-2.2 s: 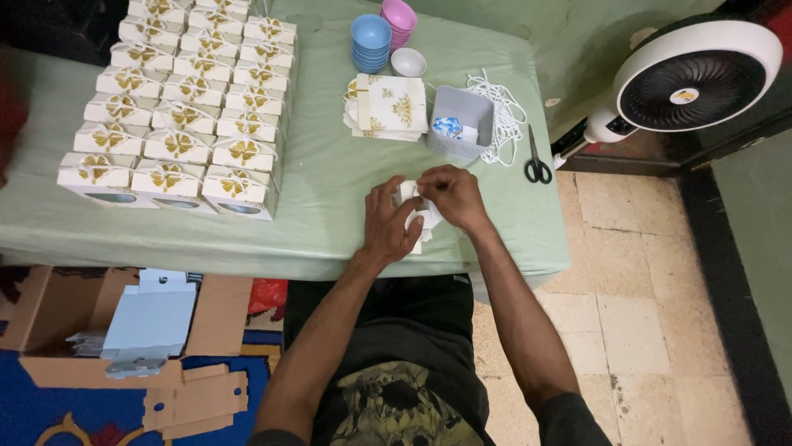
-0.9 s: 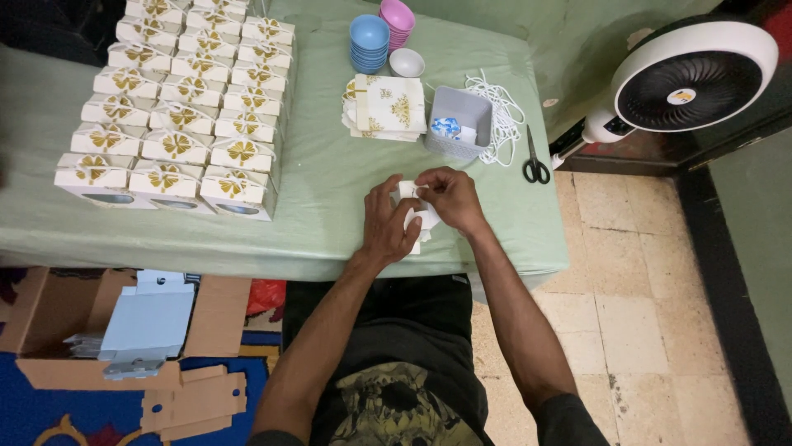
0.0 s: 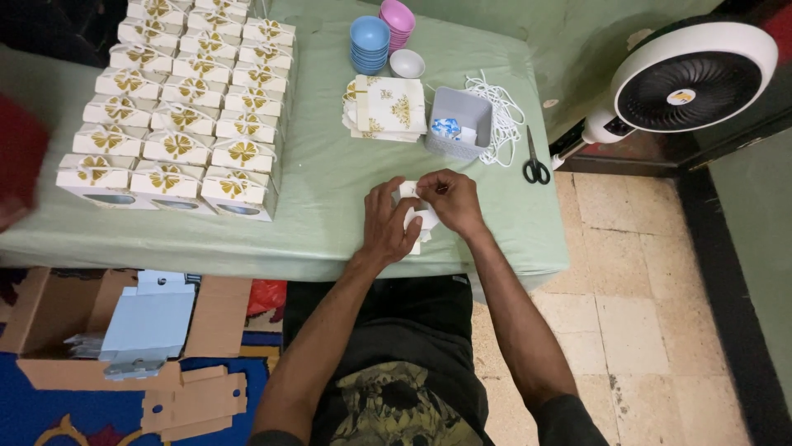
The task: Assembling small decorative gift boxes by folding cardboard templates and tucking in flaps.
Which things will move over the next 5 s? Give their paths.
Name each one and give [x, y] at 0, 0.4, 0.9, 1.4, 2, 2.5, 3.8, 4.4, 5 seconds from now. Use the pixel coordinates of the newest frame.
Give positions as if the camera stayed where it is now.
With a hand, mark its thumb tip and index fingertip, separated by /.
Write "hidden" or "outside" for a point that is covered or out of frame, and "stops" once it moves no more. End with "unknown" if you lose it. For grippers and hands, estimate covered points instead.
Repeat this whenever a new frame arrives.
left hand: [419, 217]/[415, 207] [419, 217]/[415, 207] [420, 217]/[416, 207] [420, 217]/[415, 206] [420, 217]/[409, 186] [420, 218]/[409, 184] [419, 218]/[409, 184] [420, 218]/[409, 183] [419, 216]/[418, 188]
right hand: [419, 191]/[417, 184] [420, 191]/[418, 184] [418, 192]/[418, 186] [417, 192]/[417, 186] [418, 191]/[420, 180] [424, 186]/[420, 179] [423, 187]/[420, 181] [422, 186]/[420, 182] [424, 196]/[436, 173]

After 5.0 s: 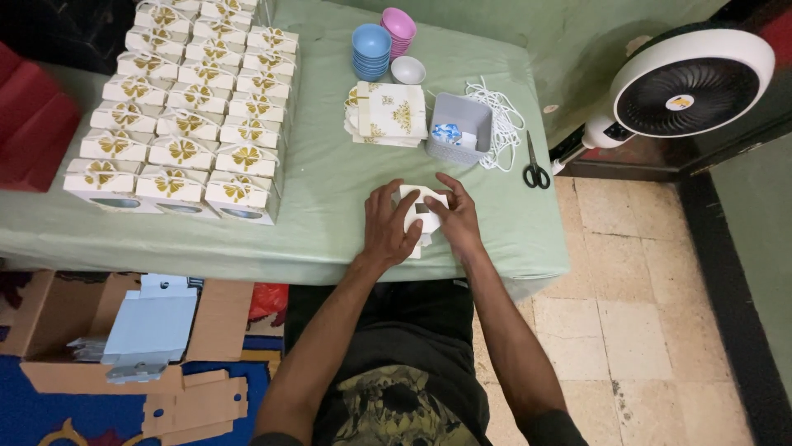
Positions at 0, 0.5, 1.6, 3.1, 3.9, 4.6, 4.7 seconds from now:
right hand: [425, 200]/[437, 177] [423, 206]/[422, 199] [438, 212]/[423, 189] [417, 201]/[413, 183] stops

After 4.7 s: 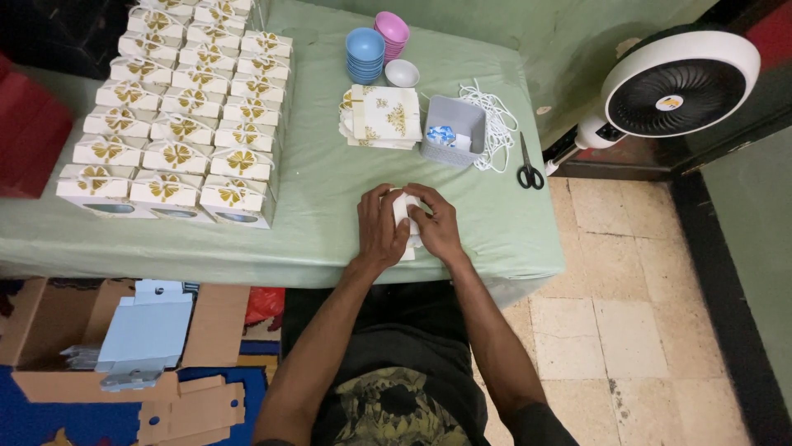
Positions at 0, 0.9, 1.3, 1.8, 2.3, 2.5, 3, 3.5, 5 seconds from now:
left hand: [405, 218]/[402, 191] [402, 218]/[403, 194] [402, 219]/[403, 193] [401, 218]/[404, 194] [395, 214]/[403, 192] [395, 214]/[402, 192] [395, 215]/[402, 193] [395, 214]/[401, 192] [390, 205]/[393, 184]

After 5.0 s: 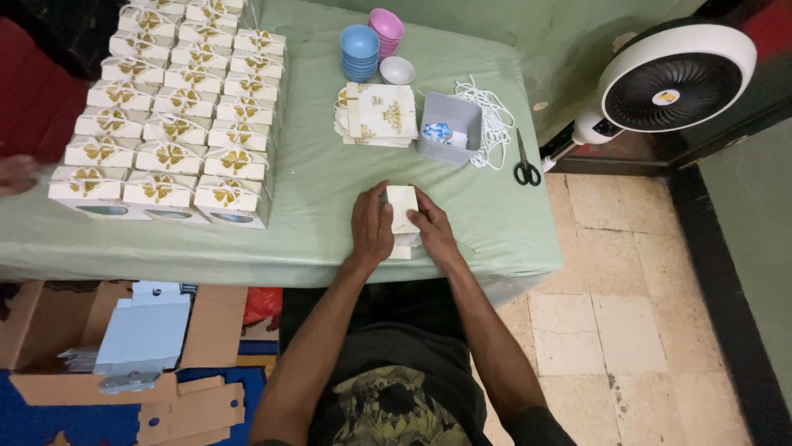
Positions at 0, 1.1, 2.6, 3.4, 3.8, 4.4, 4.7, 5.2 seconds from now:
left hand: [385, 203]/[388, 182] [410, 223]/[392, 182] [378, 191]/[391, 191] [375, 191]/[387, 191] [386, 197]/[386, 191] [363, 191]/[373, 190] [360, 190]/[376, 192] [366, 191]/[381, 188]
right hand: [408, 209]/[408, 183] [414, 205]/[409, 185] [394, 234]/[396, 243] [389, 237]/[385, 236] [392, 242]/[386, 233] [413, 229]/[411, 218] [420, 220]/[432, 199] [427, 229]/[440, 196]

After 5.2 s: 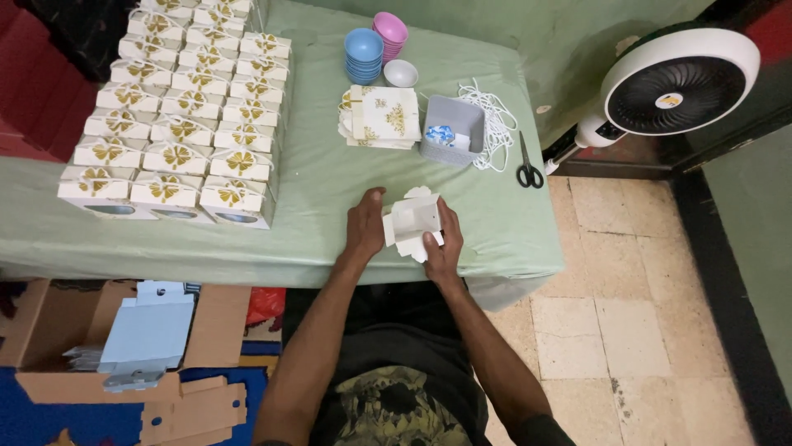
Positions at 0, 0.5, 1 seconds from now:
white cardboard gift box with gold pattern: [413, 222] [405, 214] [405, 202]
right hand: [429, 231]/[442, 199] [413, 224]/[434, 191] [404, 214]/[431, 181]

